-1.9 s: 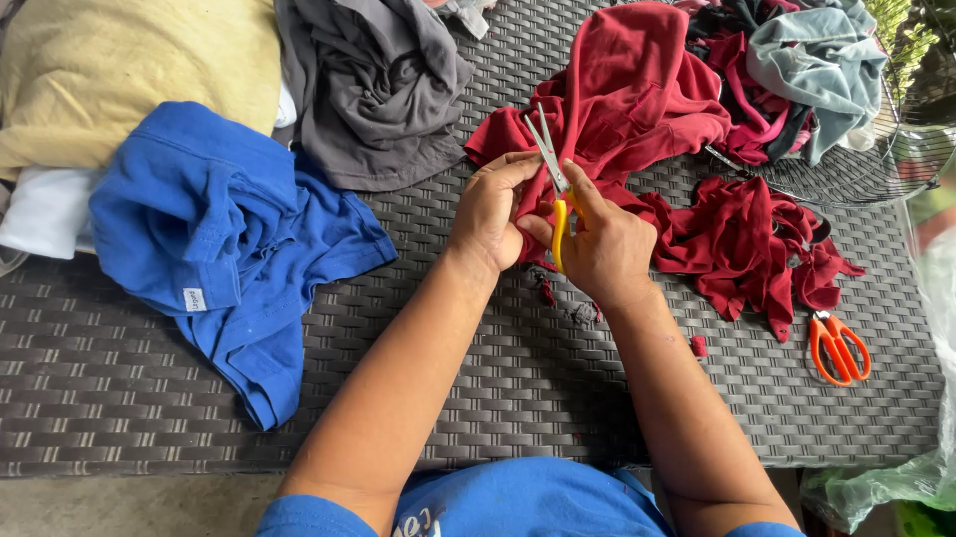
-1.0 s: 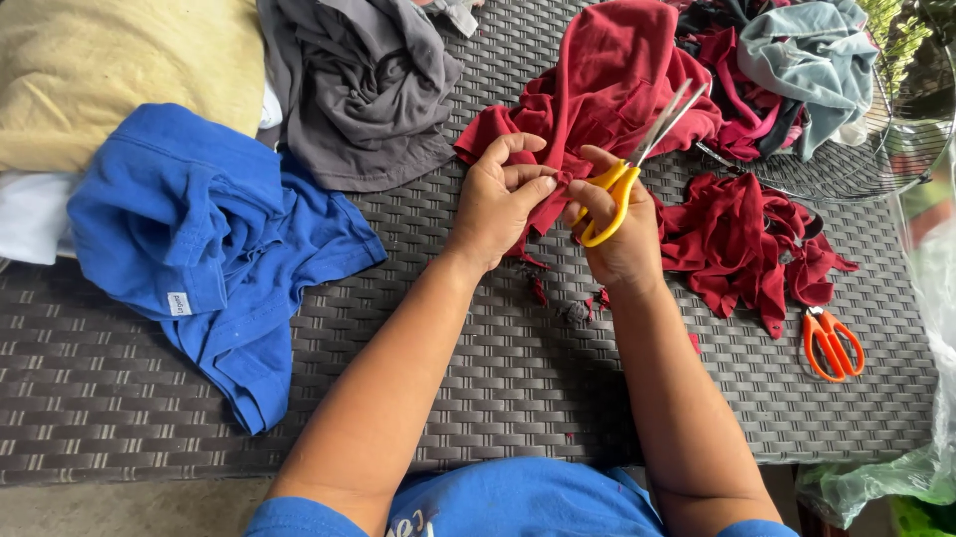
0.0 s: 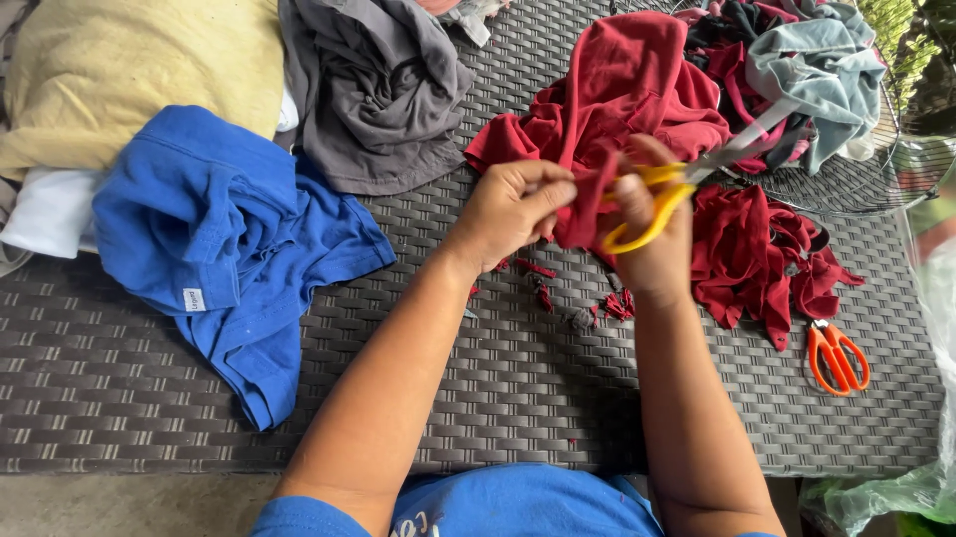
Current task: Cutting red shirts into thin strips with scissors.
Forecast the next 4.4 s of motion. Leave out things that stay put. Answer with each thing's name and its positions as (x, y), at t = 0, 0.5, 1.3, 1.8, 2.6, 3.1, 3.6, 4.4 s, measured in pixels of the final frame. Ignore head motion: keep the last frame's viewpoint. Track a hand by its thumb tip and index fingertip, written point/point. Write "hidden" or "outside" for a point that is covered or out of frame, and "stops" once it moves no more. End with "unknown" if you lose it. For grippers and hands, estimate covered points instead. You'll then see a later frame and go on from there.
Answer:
yellow-handled scissors: (680, 182) (635, 192) (659, 191) (668, 190) (609, 216) (680, 205) (652, 232) (660, 207)
long red fabric strip: (583, 201) (507, 172) (520, 186) (514, 189) (486, 213) (551, 246) (526, 252) (541, 262)
left hand: (571, 186)/(581, 181) (386, 120)/(389, 118) (615, 260)/(636, 160) (527, 189)/(533, 179) (551, 260)/(552, 234) (584, 224)/(587, 212) (572, 219)/(569, 211) (600, 222)/(596, 207)
right hand: (626, 176)/(643, 140) (588, 221)/(591, 192) (607, 239)/(616, 196) (617, 229)/(618, 187) (582, 259)/(584, 232) (602, 224)/(639, 160) (581, 255)/(604, 177) (593, 214)/(622, 169)

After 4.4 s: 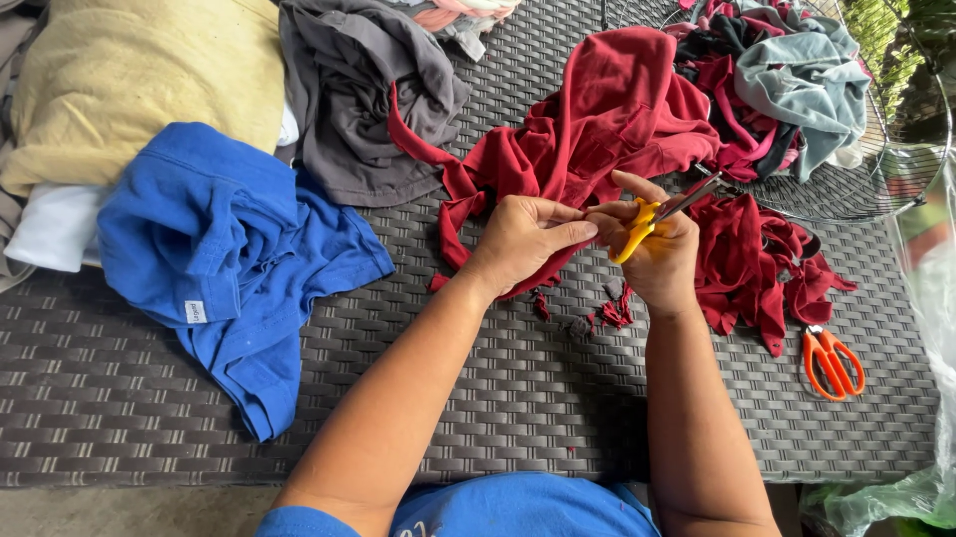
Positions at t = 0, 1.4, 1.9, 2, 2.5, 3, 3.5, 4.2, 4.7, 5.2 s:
yellow-handled scissors: (654, 215) (664, 200) (646, 214) (652, 212) (652, 203) (645, 209) (580, 243) stops
long red fabric strip: (538, 268) (464, 245) (461, 245) (461, 246) (461, 246) (454, 235) (464, 180) (457, 175) (452, 166) (453, 167)
left hand: (595, 230)/(592, 214) (577, 218)/(584, 210) (582, 206)/(587, 201) (580, 206)/(584, 202) (579, 208)/(584, 201) (573, 213)/(569, 197) (558, 204)/(545, 153) (552, 194)/(525, 138) (546, 191)/(518, 130) (548, 206)/(522, 134)
right hand: (589, 221)/(616, 177) (599, 219)/(620, 182) (583, 218)/(614, 181) (590, 215)/(621, 178) (581, 218)/(608, 189) (581, 224)/(601, 184) (554, 281)/(555, 248) (547, 280)/(553, 219) (554, 275)/(556, 223) (560, 290)/(562, 236)

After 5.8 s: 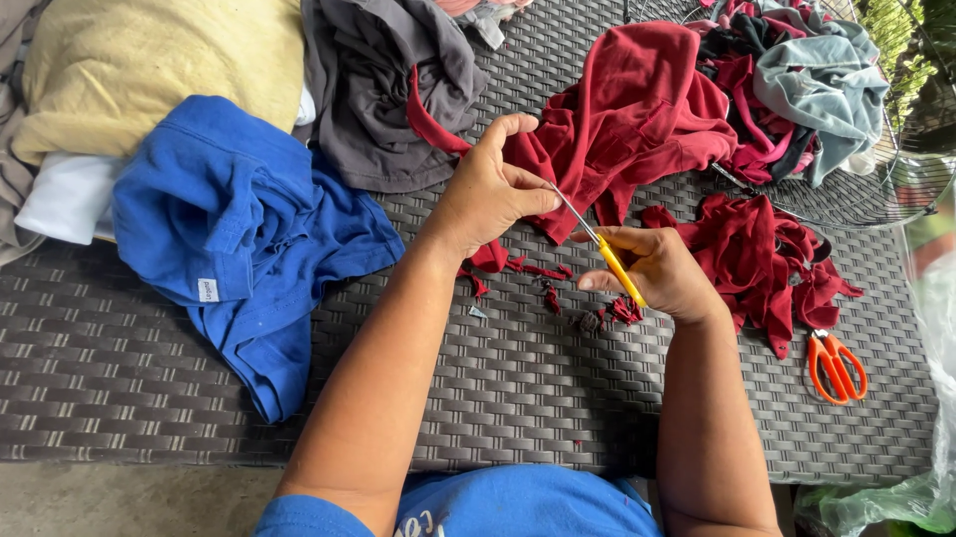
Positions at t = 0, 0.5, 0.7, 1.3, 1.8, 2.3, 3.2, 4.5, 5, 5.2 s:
yellow-handled scissors: (599, 243) (599, 244) (596, 244) (597, 244) (661, 197) (662, 205) (589, 210) stops
long red fabric strip: (465, 154) (467, 151) (464, 152) (462, 150) (464, 222) (465, 224) (519, 257) stops
left hand: (554, 203)/(533, 125) (556, 213)/(536, 122) (550, 212)/(530, 121) (547, 210)/(528, 120) (582, 213)/(566, 162) (608, 229)/(603, 212) (570, 177)/(571, 171) (563, 170)/(561, 149) (567, 183)/(572, 176) (570, 180)/(572, 175)
right hand: (582, 288)/(582, 240) (587, 293)/(587, 243) (583, 292)/(583, 243) (585, 288)/(585, 247) (600, 218)/(620, 183) (601, 226)/(625, 178) (570, 231)/(592, 191) (560, 238)/(590, 193) stops

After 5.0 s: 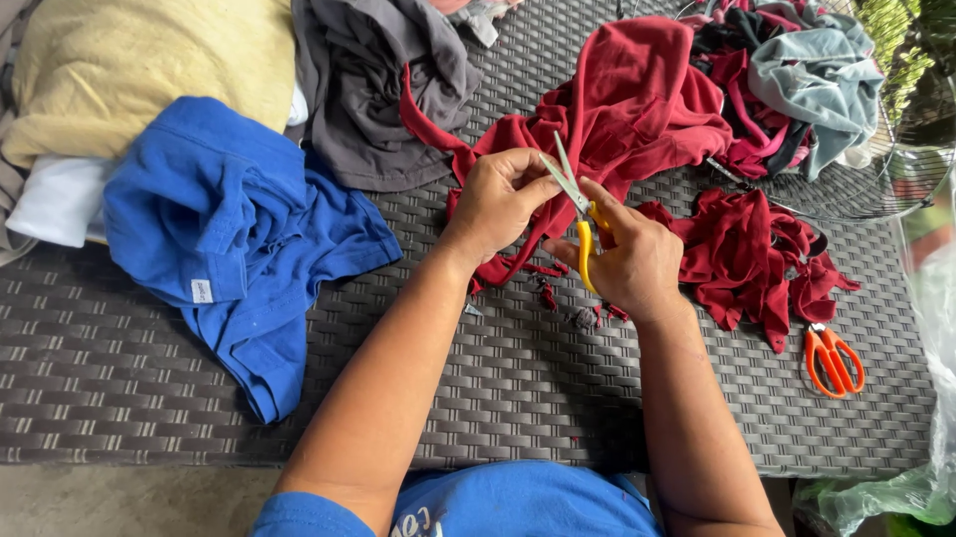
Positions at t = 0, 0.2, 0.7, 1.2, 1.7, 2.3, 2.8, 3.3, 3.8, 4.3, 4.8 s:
yellow-handled scissors: (583, 212) (582, 210) (582, 208) (583, 206) (663, 190) (667, 199) (666, 196) (800, 217) (688, 204) (847, 230) (598, 174)
long red fabric strip: (511, 261) (514, 259) (459, 219) (459, 222) (462, 220) (461, 221) (460, 221) (577, 181) (584, 230) (735, 211) hidden
left hand: (561, 180)/(566, 174) (564, 177)/(566, 173) (568, 179)/(564, 173) (561, 181)/(558, 179) (590, 202)/(588, 183) (588, 218)/(597, 206) (583, 214)/(596, 211) (523, 180)/(526, 176) (575, 223)/(581, 200) (522, 196)/(527, 178) (512, 182)/(496, 194)
right hand: (550, 245)/(582, 183) (551, 242)/(582, 184) (551, 238)/(585, 181) (555, 231)/(588, 182) (610, 207)/(620, 173) (603, 210)/(635, 173) (595, 217)/(628, 173) (767, 192)/(800, 185) (637, 209)/(668, 167) (807, 204)/(858, 201) (569, 195)/(611, 143)

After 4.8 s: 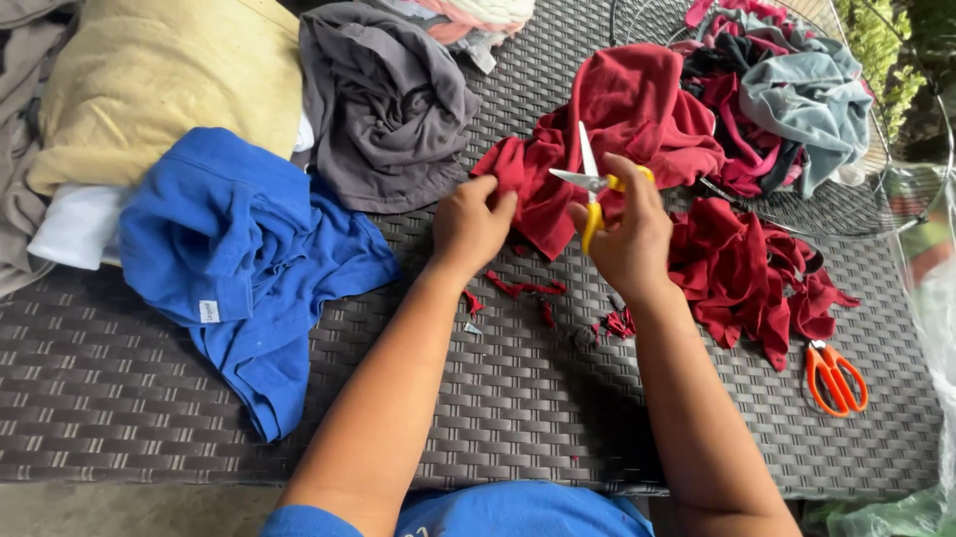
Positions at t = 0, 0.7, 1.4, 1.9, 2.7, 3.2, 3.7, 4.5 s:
yellow-handled scissors: (596, 186) (589, 101) (711, 21) (619, 90) (713, 74) (641, 182) (688, 187) (602, 245)
red shirt: (612, 137) (587, 149) (604, 132) (583, 172) (540, 154) (561, 151) (560, 152) (557, 142)
left hand: (513, 196)/(497, 208) (494, 178)/(497, 168) (453, 189)/(559, 154) (553, 201)/(583, 195) (552, 177)/(568, 168) (604, 181)/(598, 178) (596, 155)/(597, 151) (560, 145)/(591, 130)
right hand: (569, 208)/(607, 156) (591, 128)/(604, 110) (653, 60)/(685, 2) (625, 108)/(633, 96) (673, 130)/(706, 69) (609, 212)/(616, 165) (640, 214)/(660, 168) (591, 283)/(589, 276)

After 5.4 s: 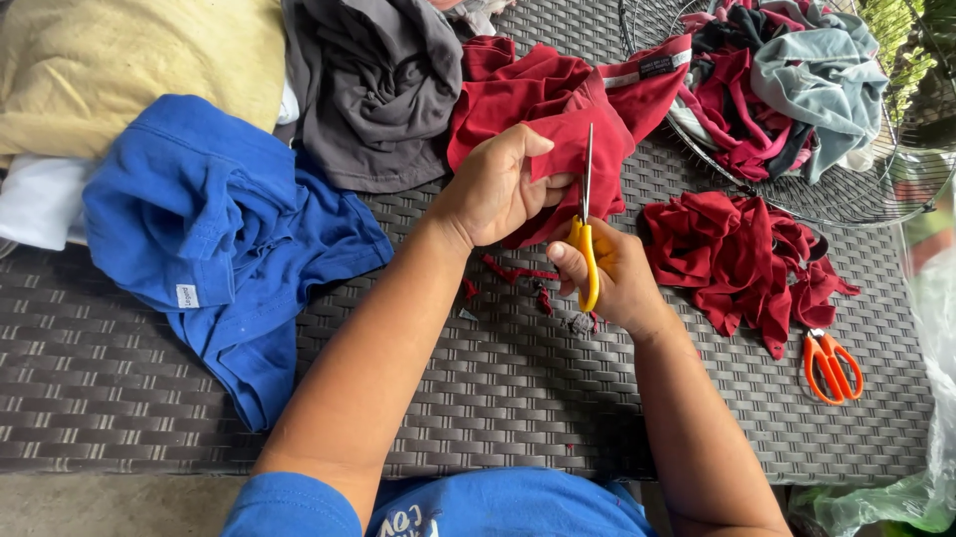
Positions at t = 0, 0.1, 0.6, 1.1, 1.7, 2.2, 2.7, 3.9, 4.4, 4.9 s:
left hand: (559, 132)/(582, 127) (560, 131)/(580, 130) (564, 162)/(566, 147) (570, 187)/(563, 169) (563, 185)/(553, 173) (570, 200)/(562, 187) (566, 183)/(567, 156) (550, 173)/(553, 141) (567, 195)/(572, 153) (564, 206)/(571, 151)

